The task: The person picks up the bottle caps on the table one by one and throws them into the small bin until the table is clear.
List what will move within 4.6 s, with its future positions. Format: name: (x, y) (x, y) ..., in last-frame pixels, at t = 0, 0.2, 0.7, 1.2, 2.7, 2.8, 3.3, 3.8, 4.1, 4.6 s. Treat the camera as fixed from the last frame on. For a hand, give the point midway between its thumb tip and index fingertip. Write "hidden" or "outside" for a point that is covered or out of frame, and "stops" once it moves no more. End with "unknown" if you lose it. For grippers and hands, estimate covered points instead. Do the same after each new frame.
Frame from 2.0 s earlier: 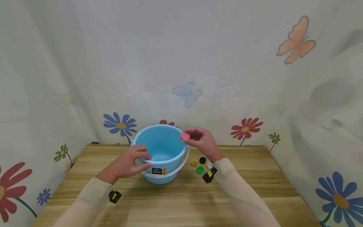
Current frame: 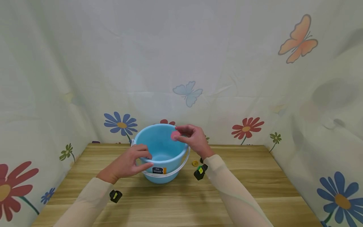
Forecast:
right hand: (173, 132) (173, 132) (177, 132) (185, 134) (204, 149) (206, 150) (211, 153) (215, 155) (216, 155) (217, 157)

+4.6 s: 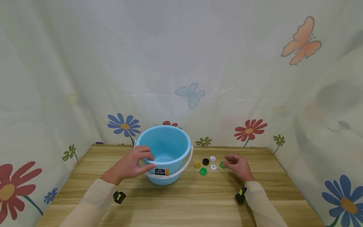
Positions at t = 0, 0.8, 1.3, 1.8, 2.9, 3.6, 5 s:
green bottle cap: (222, 165) (223, 164) (223, 164) (223, 165) (223, 165) (224, 165) (223, 158)

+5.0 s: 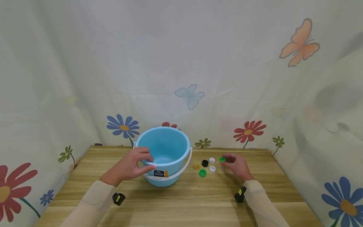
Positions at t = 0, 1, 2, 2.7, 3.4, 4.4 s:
green bottle cap: (222, 159) (215, 151) (204, 146) (199, 144) (192, 141) (184, 139)
right hand: (217, 158) (210, 150) (199, 146) (194, 143) (188, 141) (180, 139)

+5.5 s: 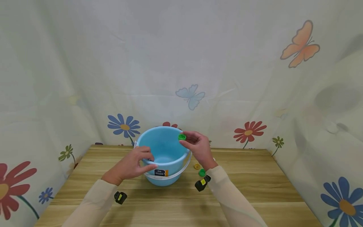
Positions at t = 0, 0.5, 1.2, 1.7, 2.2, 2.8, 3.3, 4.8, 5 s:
green bottle cap: (182, 137) (181, 136) (181, 136) (180, 136) (179, 157) hidden hidden hidden hidden
right hand: (178, 136) (178, 135) (178, 135) (177, 136) (177, 135) (184, 134) (187, 135) (199, 144) (199, 147)

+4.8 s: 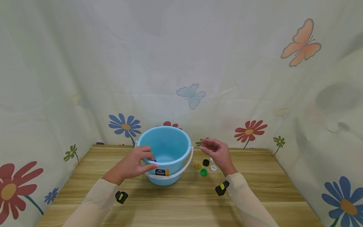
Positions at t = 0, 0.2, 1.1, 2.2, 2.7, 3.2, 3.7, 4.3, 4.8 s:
right hand: (199, 144) (199, 146) (204, 150) (207, 154) (208, 155) (208, 157) (208, 160) (208, 163) (208, 165)

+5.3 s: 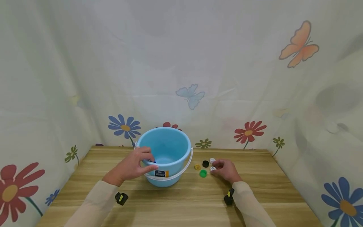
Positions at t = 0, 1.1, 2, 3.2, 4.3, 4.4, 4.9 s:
white bottle cap: (213, 169) (213, 169) (213, 168) (214, 166) (210, 157) (209, 157) (209, 153)
right hand: (208, 167) (208, 167) (208, 167) (209, 165) (205, 156) (205, 155) (203, 152)

